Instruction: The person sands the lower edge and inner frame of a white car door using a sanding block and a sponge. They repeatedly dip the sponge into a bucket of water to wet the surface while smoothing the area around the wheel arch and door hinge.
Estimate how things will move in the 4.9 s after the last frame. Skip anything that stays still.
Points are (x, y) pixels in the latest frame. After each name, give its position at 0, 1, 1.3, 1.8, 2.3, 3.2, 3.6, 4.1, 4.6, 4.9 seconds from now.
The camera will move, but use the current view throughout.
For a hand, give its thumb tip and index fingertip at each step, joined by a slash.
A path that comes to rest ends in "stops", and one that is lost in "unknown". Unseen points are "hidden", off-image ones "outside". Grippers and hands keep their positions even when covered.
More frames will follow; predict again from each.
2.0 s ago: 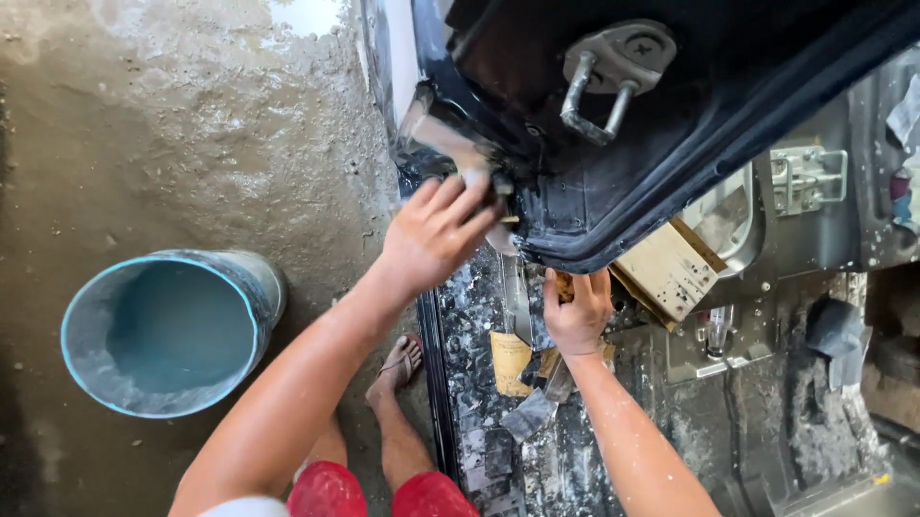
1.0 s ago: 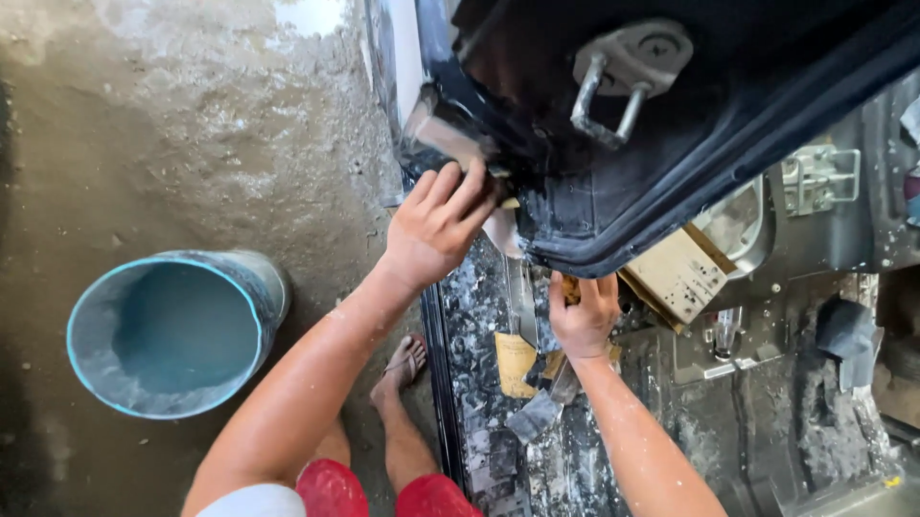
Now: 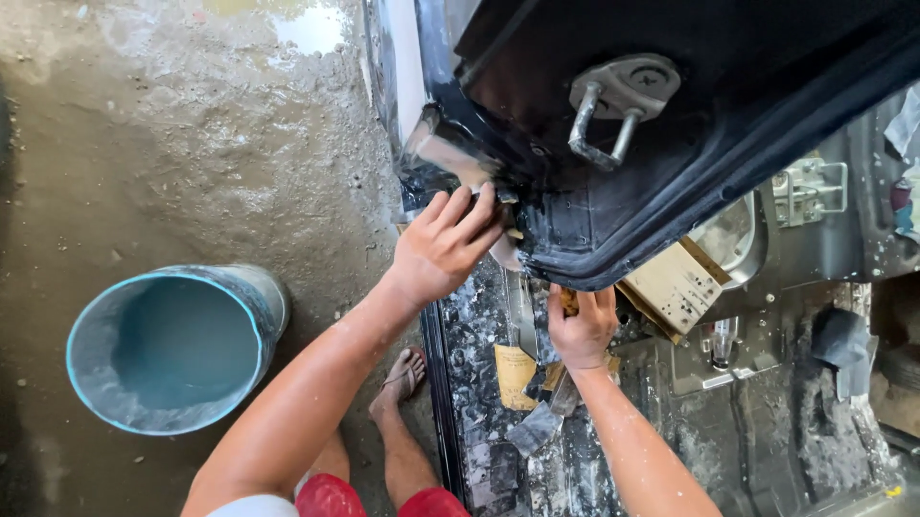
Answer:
sanding block wrapped in grey sandpaper: (500, 211) (496, 234) (498, 234) (495, 216) (499, 210) (503, 207) (504, 221) (503, 210) stops
left hand: (497, 225)/(498, 219) (500, 250)/(502, 238) (500, 245)/(502, 233) (502, 238)/(501, 228) (497, 230)/(501, 224) (499, 225)/(502, 220) (502, 237)/(503, 227) (501, 226)/(500, 217) (505, 224)/(506, 218) (505, 213)/(502, 209)

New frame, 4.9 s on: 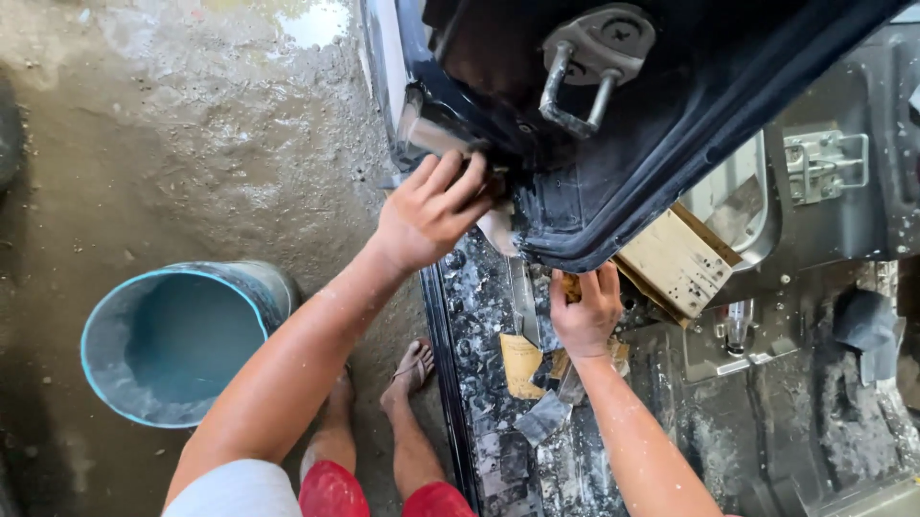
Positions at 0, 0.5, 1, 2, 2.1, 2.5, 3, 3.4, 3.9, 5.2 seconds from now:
sanding block wrapped in grey sandpaper: (489, 184) (493, 200) (489, 193) (485, 188) (488, 181) (481, 196) (482, 212) (483, 203) (482, 182) (483, 185)
left hand: (492, 193)/(490, 190) (494, 216)/(490, 213) (492, 204)/(487, 199) (482, 201)/(487, 196) (480, 206)/(486, 199) (481, 209)/(480, 208) (479, 225)/(478, 214) (478, 213)/(475, 211) (479, 199)/(481, 197) (485, 197)/(483, 195)

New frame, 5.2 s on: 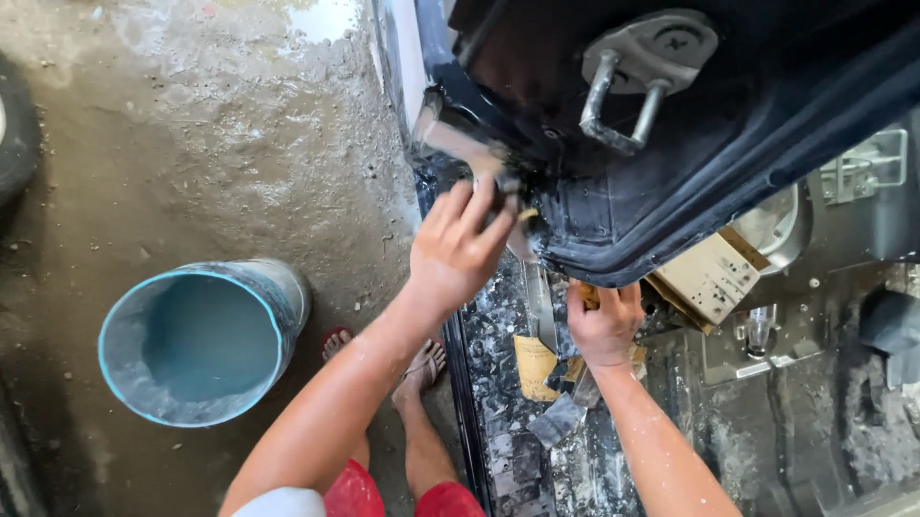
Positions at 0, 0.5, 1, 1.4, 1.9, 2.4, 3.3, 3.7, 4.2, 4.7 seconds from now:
sanding block wrapped in grey sandpaper: (507, 201) (506, 213) (512, 219) (503, 221) (450, 260) (412, 286) (464, 249) (499, 201) (512, 205) (515, 207)
left hand: (510, 213)/(507, 211) (509, 212)/(502, 210) (515, 239)/(512, 235) (508, 239)/(502, 236) (459, 280)/(465, 239) (475, 281)/(518, 211) (462, 271)/(467, 224) (501, 212)/(506, 195) (513, 212)/(514, 206) (517, 213)/(512, 211)
right hand: (581, 280)/(590, 262) (570, 294)/(571, 277) (501, 322)/(466, 310) (478, 305)/(465, 293) (579, 284)/(591, 263) (577, 287)/(589, 265) (577, 289)/(585, 266) (575, 289)/(582, 280) (575, 290)/(579, 284) (571, 274)/(577, 258)

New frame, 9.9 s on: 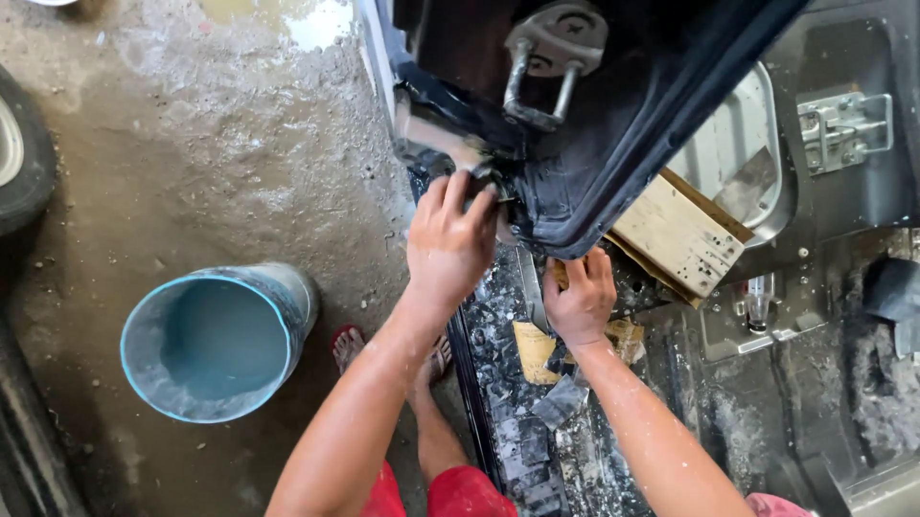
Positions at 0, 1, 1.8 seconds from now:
sanding block wrapped in grey sandpaper: (484, 187) (501, 252) (495, 240)
left hand: (492, 213)/(494, 200) (502, 247)/(492, 232) (501, 257)/(496, 241)

